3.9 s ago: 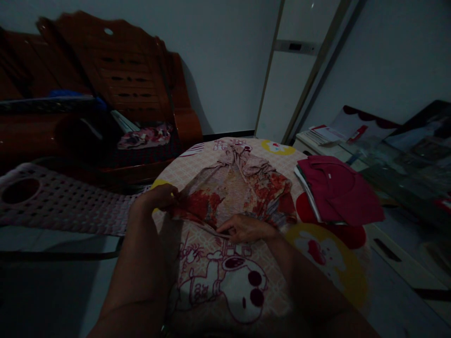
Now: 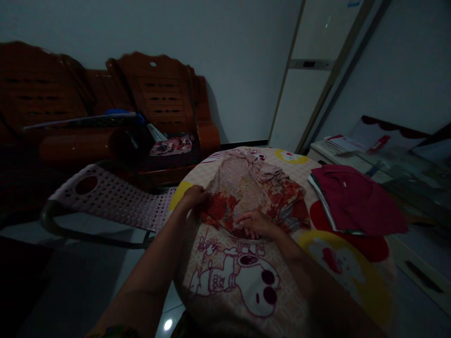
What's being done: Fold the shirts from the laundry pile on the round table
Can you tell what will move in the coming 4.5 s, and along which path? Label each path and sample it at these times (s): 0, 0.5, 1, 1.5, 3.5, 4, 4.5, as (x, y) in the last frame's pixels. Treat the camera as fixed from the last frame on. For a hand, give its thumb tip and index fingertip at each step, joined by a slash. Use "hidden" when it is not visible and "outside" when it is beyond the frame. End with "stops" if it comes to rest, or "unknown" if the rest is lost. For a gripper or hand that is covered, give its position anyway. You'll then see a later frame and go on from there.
left hand: (208, 194)/(205, 198) (202, 202)/(203, 204) (207, 194)/(204, 186) (269, 211)/(274, 205) (278, 232)/(284, 215) stops
right hand: (240, 226)/(234, 226) (241, 225)/(236, 225) (276, 207)/(271, 208) (305, 214)/(301, 211) (269, 177)/(269, 172) (296, 155)/(293, 153) (291, 165)/(292, 157)

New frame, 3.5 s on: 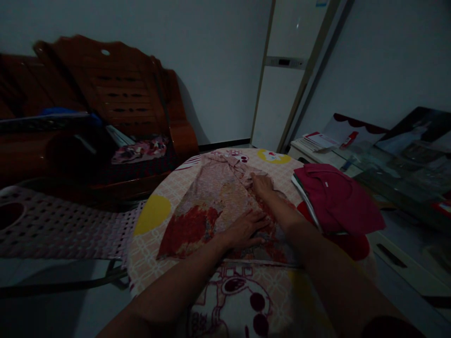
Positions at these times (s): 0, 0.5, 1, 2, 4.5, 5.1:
pink and red floral shirt: (229, 207) (239, 203) (239, 205) (243, 206) (262, 207) (264, 207)
left hand: (266, 243)/(271, 223) (265, 244)/(271, 222) (266, 244)/(271, 224) (213, 207)/(215, 197) unknown
right hand: (253, 181)/(252, 176) (278, 156)/(276, 154) (274, 166)/(274, 157) (249, 214)/(244, 215) (228, 246)/(223, 227) (240, 244)/(234, 219)

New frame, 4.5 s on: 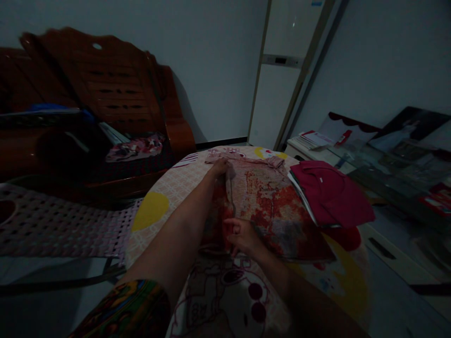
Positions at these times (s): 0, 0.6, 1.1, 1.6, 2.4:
right hand: (226, 240)/(221, 222) (237, 238)/(232, 215) (239, 239)/(233, 218) (265, 222)/(262, 222) (307, 232)/(304, 232)

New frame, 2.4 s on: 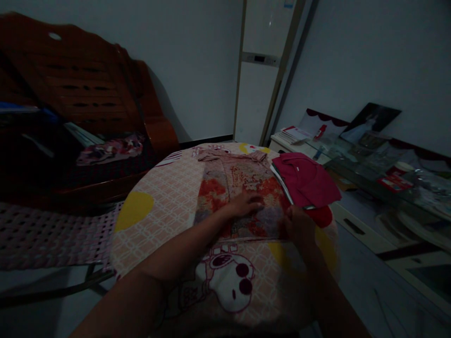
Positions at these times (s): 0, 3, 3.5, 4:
left hand: (260, 205)/(263, 199) (252, 220)/(253, 222) (248, 219)/(251, 220) (249, 220)/(250, 221)
right hand: (287, 216)/(285, 216) (255, 151)/(252, 147) (259, 169)/(260, 168) (247, 165)/(243, 164)

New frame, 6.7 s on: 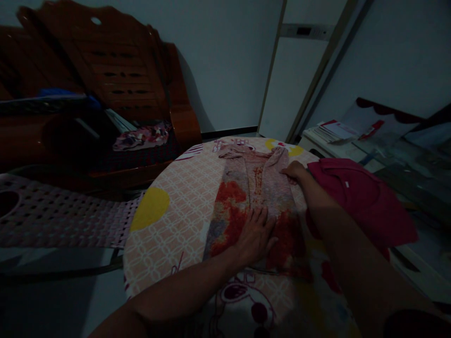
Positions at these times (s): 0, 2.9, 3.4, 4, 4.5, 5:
right hand: (280, 173)/(284, 177) (266, 206)/(264, 209) (265, 206)/(264, 209) (262, 204)/(262, 208) (265, 205)/(262, 207) (302, 210)/(298, 216)

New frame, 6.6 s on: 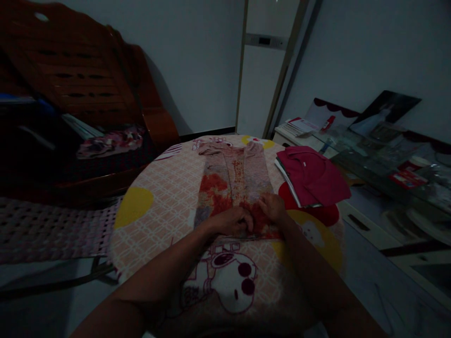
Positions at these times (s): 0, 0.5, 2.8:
left hand: (244, 227)/(252, 236) (235, 209)/(229, 212) (233, 159)/(232, 152)
right hand: (258, 200)/(261, 203) (259, 199)/(262, 204) (230, 229)/(228, 234)

